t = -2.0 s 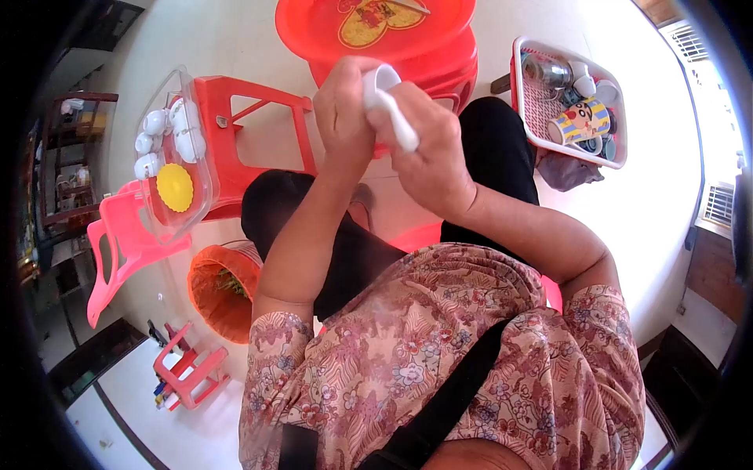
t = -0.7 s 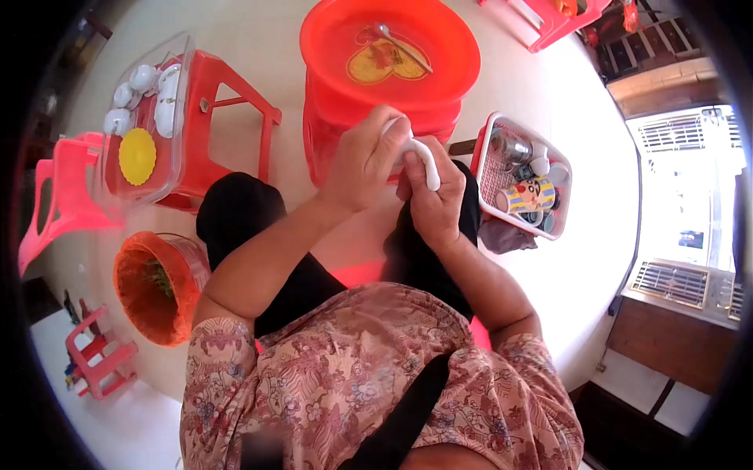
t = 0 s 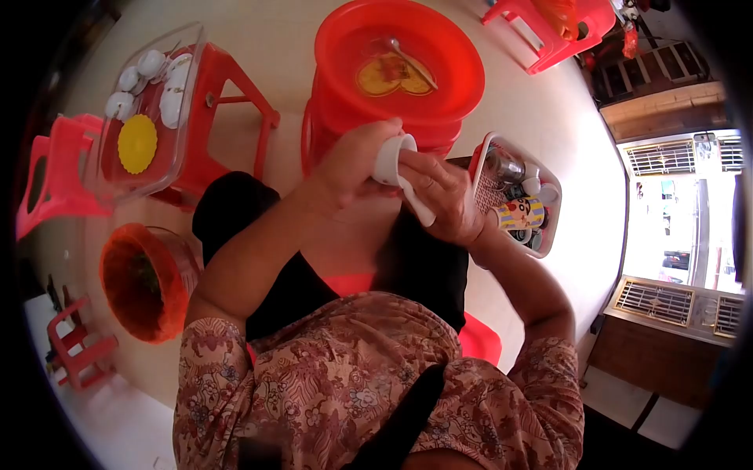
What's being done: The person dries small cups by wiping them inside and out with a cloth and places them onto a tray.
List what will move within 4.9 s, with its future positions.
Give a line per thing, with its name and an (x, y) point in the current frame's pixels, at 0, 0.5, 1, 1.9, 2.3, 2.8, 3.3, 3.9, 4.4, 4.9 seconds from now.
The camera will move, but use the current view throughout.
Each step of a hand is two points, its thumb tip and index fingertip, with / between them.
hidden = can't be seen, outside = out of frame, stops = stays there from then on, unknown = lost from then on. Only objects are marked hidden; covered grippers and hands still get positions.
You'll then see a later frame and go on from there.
small white ceramic teacup: (393, 159) (395, 168) (395, 162) (402, 175) (396, 168) (412, 172) (400, 165) (402, 172) (426, 163) (399, 160)
white wiping cloth: (414, 200) (414, 207) (422, 187) (415, 176) (407, 166) (423, 164) (411, 163) (414, 182) (408, 159) (406, 177)
left hand: (393, 118)/(408, 147) (392, 122)/(405, 146) (400, 124)/(416, 150) (407, 140)/(411, 149) (396, 125)/(399, 144) (405, 139)/(402, 148) (396, 130)/(394, 138) (404, 134)/(404, 151) (429, 155)/(434, 142) (392, 130)/(395, 133)
right hand: (407, 186)/(398, 168) (401, 198)/(396, 179) (396, 240)/(432, 146) (422, 163)/(426, 152) (404, 162)/(416, 158) (406, 172)/(416, 160) (397, 160)/(407, 155) (423, 163)/(437, 156) (408, 162)/(411, 159) (375, 161)/(369, 172)

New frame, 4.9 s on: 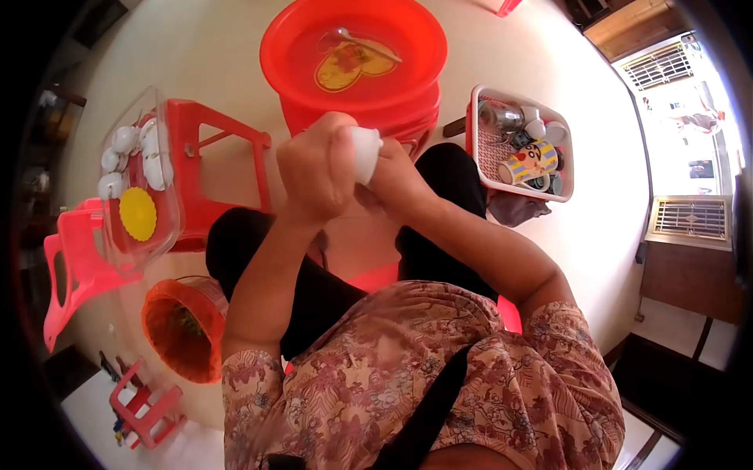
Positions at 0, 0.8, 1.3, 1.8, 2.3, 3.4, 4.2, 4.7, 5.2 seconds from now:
small white ceramic teacup: (364, 154) (380, 166) (382, 166) (402, 157) (394, 171) (372, 156) (363, 143) (342, 136) (357, 141)
white wiping cloth: (384, 166) (388, 202) (399, 174) (404, 190) (389, 207) (395, 140) (378, 136) (442, 134) (376, 129)
left hand: (341, 128)/(353, 127) (376, 154)/(367, 138) (385, 156)/(385, 143) (396, 147)/(388, 132) (372, 155)/(375, 141) (350, 112)/(391, 128) (329, 120)/(367, 122) (300, 97)/(364, 103) (321, 99)/(369, 102)
right hand: (348, 159)/(346, 173) (363, 173)/(374, 198) (404, 151)/(405, 134) (375, 165)/(371, 170) (365, 173)/(361, 187) (382, 152)/(413, 131) (354, 137)/(380, 123) (427, 137)/(420, 111) (358, 140)/(366, 104)

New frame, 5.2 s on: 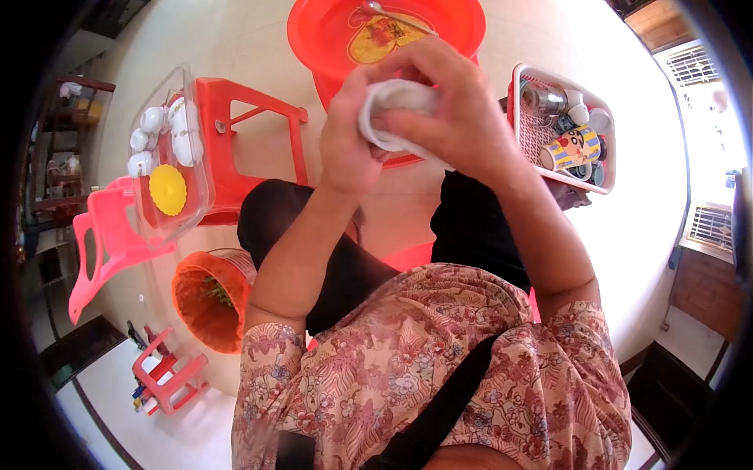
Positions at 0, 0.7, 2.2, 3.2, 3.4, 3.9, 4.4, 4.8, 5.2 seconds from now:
small white ceramic teacup: (386, 115) (364, 93) (386, 83) (394, 94) (396, 97) (397, 100) (398, 104) (393, 92) (419, 106)
white wiping cloth: (406, 102) (435, 105) (385, 107) (416, 99) (433, 95) (415, 100) (432, 93) (441, 96) (452, 81)
left hand: (345, 71)/(398, 74) (324, 65)/(375, 80) (348, 71)/(396, 72) (424, 122)/(403, 72) (419, 123)/(392, 66) (418, 120)/(402, 73) (423, 125)/(402, 79) (418, 117)/(388, 69) (397, 105)/(414, 95)
right hand: (386, 113)/(394, 75) (414, 101)/(412, 87) (403, 108)/(400, 85) (414, 81)/(410, 77) (436, 68)/(411, 58) (409, 82)/(402, 75) (433, 70)/(411, 59) (439, 74)/(415, 61) (445, 54)/(421, 45)

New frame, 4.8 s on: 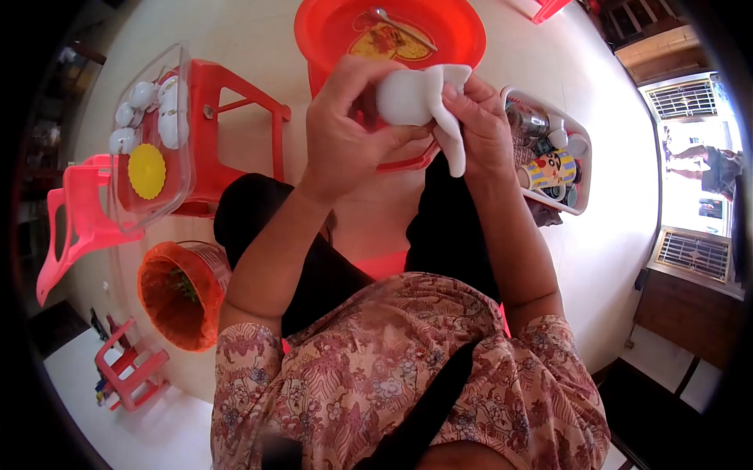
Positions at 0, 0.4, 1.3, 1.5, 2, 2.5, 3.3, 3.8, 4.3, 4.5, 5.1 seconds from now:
small white ceramic teacup: (402, 98) (425, 114) (419, 84) (394, 78) (435, 96) (420, 98) (399, 102) (421, 101) (429, 110) stops
white wiping cloth: (446, 108) (455, 96) (446, 79) (408, 93) (460, 89) (405, 101) (413, 106) (437, 96) (445, 101) stops
left hand: (422, 125)/(403, 76) (406, 111)/(420, 103) (403, 106)/(415, 96) (389, 98)/(400, 93) (418, 118)/(429, 109) (396, 109)/(415, 94) (404, 113)/(420, 97) (415, 121)/(426, 108) (414, 129)/(429, 123) stops
right hand: (449, 88)/(427, 72) (453, 70)/(430, 58) (403, 79)/(402, 61) (408, 72)/(419, 63) (424, 88)/(406, 61) (404, 74)/(416, 71) (418, 78)/(418, 76) (444, 66)/(432, 77) (436, 73)/(425, 82) (438, 76)/(421, 87) (440, 66)/(417, 78)

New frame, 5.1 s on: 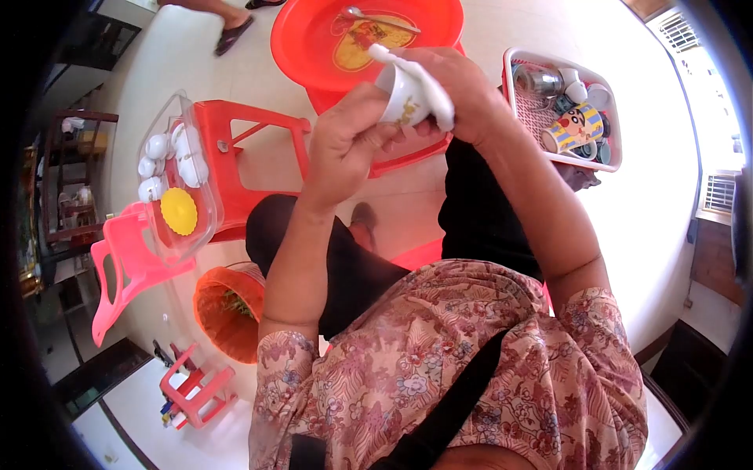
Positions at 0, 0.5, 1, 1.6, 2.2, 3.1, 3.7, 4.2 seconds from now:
small white ceramic teacup: (402, 98) (396, 91) (387, 96) (390, 107) (394, 122) (398, 130) (400, 135) (399, 120)
white wiping cloth: (424, 85) (423, 80) (401, 86) (411, 115) (436, 111) (434, 107) (421, 108) (438, 104)
left hand: (392, 125)/(407, 110) (393, 113)/(399, 83) (391, 121)/(403, 108) (395, 129)/(403, 118) (376, 146)/(398, 91) (396, 140)/(397, 131) (395, 143)/(405, 137) (383, 145)/(398, 116)
right hand: (400, 51)/(387, 69) (407, 48)/(397, 63) (386, 58)/(389, 70) (382, 111)/(385, 90) (432, 84)/(393, 81) (415, 99)/(400, 91) (400, 112)/(392, 93) (423, 72)/(396, 71)

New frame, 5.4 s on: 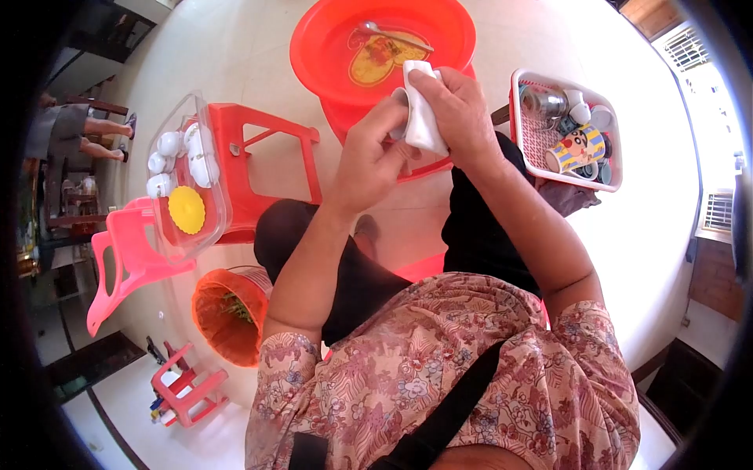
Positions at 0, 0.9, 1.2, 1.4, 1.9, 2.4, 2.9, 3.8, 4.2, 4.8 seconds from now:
small white ceramic teacup: (400, 112) (421, 112) (410, 105) (391, 94) (414, 114) (413, 102) (390, 109) (410, 103) hidden hidden
white wiping cloth: (422, 108) (452, 103) (454, 94) (418, 126) (428, 112) (445, 95) (417, 106) (430, 107) (404, 127) (427, 110)
left hand: (411, 139)/(420, 115) (410, 141)/(421, 114) (398, 124)/(411, 97) (400, 118)/(407, 97) (406, 128)/(422, 117) (394, 114)/(415, 103) (406, 119)/(409, 97) (414, 141)/(426, 118) (401, 126)/(411, 118) (422, 143)/(434, 118)
right hand: (416, 77)/(411, 93) (430, 65)/(408, 84) (452, 52)/(424, 70) (417, 80)/(417, 69) (410, 79)/(405, 88) (442, 47)/(431, 69) (418, 64)/(441, 55) (409, 86)/(399, 78) (406, 113)/(409, 79) (423, 87)/(416, 89)

